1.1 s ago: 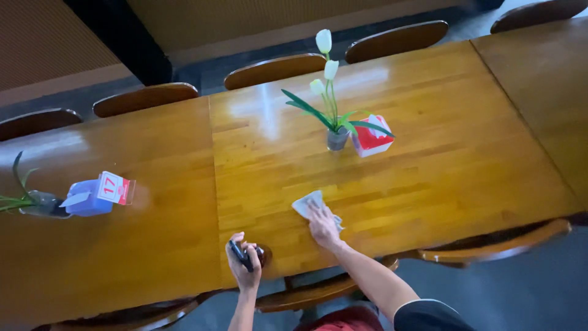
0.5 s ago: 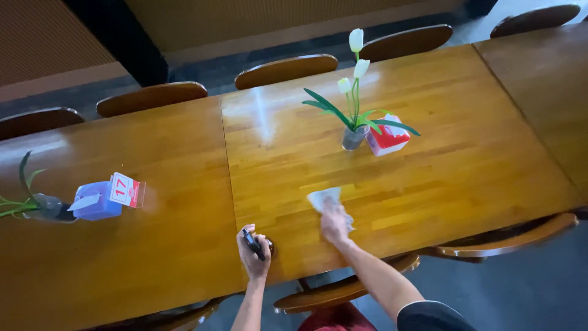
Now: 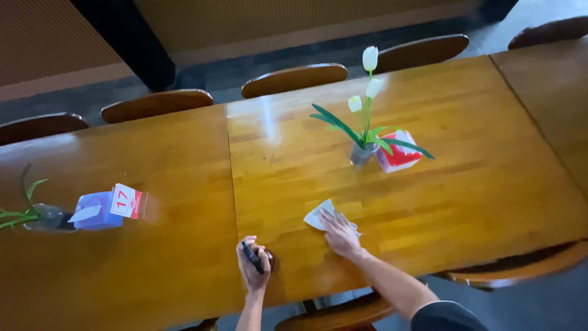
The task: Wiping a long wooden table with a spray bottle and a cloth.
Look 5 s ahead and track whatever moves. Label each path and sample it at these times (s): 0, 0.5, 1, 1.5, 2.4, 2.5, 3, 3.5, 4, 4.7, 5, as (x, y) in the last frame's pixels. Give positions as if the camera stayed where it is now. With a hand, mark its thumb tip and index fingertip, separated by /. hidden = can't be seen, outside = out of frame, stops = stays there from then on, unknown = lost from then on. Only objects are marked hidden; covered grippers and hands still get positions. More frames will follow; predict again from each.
brown spray bottle with black trigger: (263, 259) (250, 248) (231, 248) (175, 278) (172, 278) (172, 279) (171, 280) (154, 299) (145, 323) outside outside
light grey cleaning cloth: (325, 218) (309, 249) (273, 250) (247, 229) (247, 267) (255, 248) (241, 280) (222, 235) (235, 279) (230, 284) (212, 256)
left hand: (260, 249)/(253, 242) (248, 241)/(240, 235) (229, 241)/(222, 233) (176, 269)/(167, 262) (176, 269)/(166, 263) (176, 269)/(167, 263) (175, 270)/(167, 265) (156, 288)/(150, 282) (141, 311)/(134, 304) outside/(128, 326) outside
right hand: (327, 237)/(320, 219) (317, 261)/(302, 249) (280, 266)/(270, 250) (249, 243)/(245, 228) (254, 286)/(244, 266) (259, 264)/(248, 246) (250, 296)/(236, 279) (223, 252)/(220, 235) (245, 302)/(228, 279) (240, 300)/(223, 287) (213, 273)/(206, 256)

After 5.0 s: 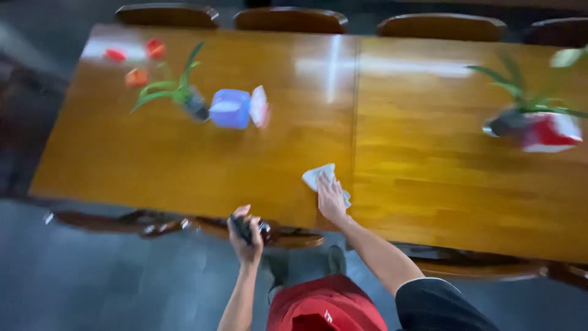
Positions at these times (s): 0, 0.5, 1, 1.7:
brown spray bottle with black trigger: (254, 230) (163, 242) (130, 228) (100, 172)
light grey cleaning cloth: (323, 180) (281, 187) (220, 198) (192, 183)
left hand: (252, 219)/(245, 213) (160, 232)/(154, 224) (122, 219)/(119, 209) (99, 159)/(104, 149)
right hand: (321, 196)/(318, 179) (279, 204)/(272, 187) (223, 207)/(218, 198) (193, 197)/(189, 182)

